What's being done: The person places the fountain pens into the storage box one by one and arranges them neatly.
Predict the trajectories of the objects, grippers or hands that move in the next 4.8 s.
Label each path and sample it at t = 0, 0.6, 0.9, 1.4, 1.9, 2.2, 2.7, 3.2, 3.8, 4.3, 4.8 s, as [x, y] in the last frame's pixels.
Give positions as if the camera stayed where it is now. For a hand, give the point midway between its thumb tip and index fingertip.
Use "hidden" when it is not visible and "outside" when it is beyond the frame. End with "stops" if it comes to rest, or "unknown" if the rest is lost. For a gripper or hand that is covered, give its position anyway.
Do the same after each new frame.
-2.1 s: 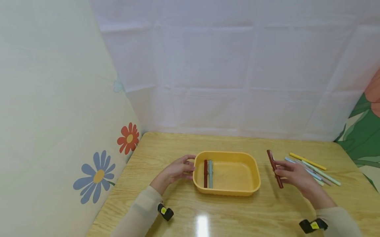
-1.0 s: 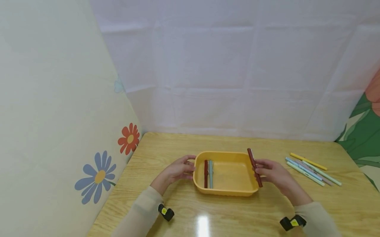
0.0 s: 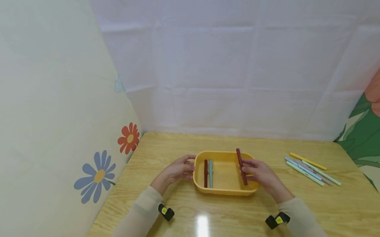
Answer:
dark red fountain pen: [242, 167] [234, 168] [231, 168] [226, 169] [222, 172] [221, 172] [219, 173] stops
right hand: [229, 163] [221, 164] [218, 166] [213, 167] [209, 169] [208, 170] [207, 171] [206, 172] stops

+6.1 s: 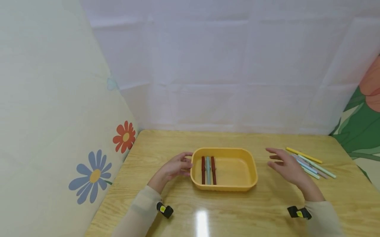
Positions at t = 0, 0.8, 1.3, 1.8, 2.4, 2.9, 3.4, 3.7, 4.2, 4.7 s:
mint green fountain pen: [302, 167] [302, 167] [302, 167] [302, 167] [299, 170] [296, 172] [292, 170] [288, 168] [283, 167] [273, 165]
right hand: [252, 154] [273, 161] [278, 164] [281, 166] [283, 166] [282, 168] [276, 166] [272, 163] [265, 164] [257, 162]

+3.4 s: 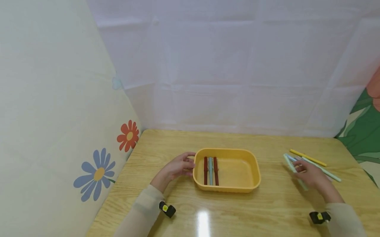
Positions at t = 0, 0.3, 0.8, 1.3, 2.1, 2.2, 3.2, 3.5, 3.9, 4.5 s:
mint green fountain pen: [295, 172] [291, 170] [286, 168] [276, 167] [258, 166] [256, 166] [239, 166] [235, 166] [230, 167] [226, 170]
right hand: [279, 167] [275, 165] [268, 166] [260, 163] [242, 162] [241, 163] [224, 162] [220, 162] [216, 165] [211, 168]

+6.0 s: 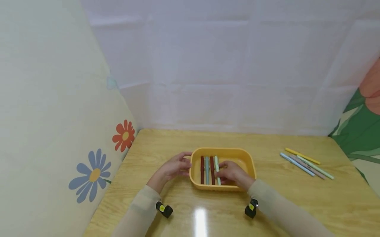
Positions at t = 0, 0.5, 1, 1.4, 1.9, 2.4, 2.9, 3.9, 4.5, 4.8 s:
right hand: [204, 170] [206, 171] [210, 167] [218, 163] [235, 155] [252, 154] [264, 158] [273, 161] [275, 161] [276, 161]

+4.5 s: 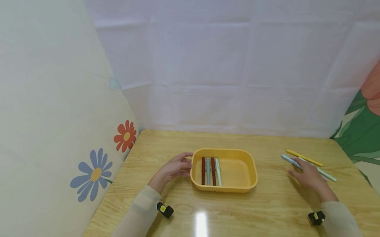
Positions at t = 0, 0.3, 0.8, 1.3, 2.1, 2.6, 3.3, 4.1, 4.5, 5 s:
light blue fountain pen: [299, 166] [299, 166] [298, 166] [296, 170] [289, 171] [284, 168] [270, 165] [258, 167] [252, 165] [244, 165]
right hand: [277, 163] [277, 163] [277, 163] [280, 165] [273, 164] [270, 162] [256, 160] [244, 160] [239, 159] [230, 159]

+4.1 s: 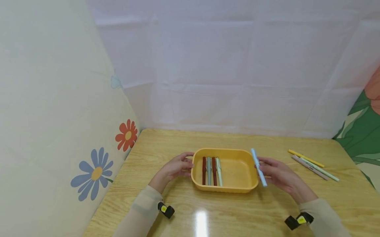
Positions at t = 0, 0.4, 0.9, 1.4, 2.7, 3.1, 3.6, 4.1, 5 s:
light blue fountain pen: [259, 167] [253, 166] [245, 166] [238, 166] [228, 169] [227, 170] stops
right hand: [245, 160] [240, 159] [231, 160] [225, 160] [215, 164] [213, 166] [213, 168] [213, 171] [221, 165]

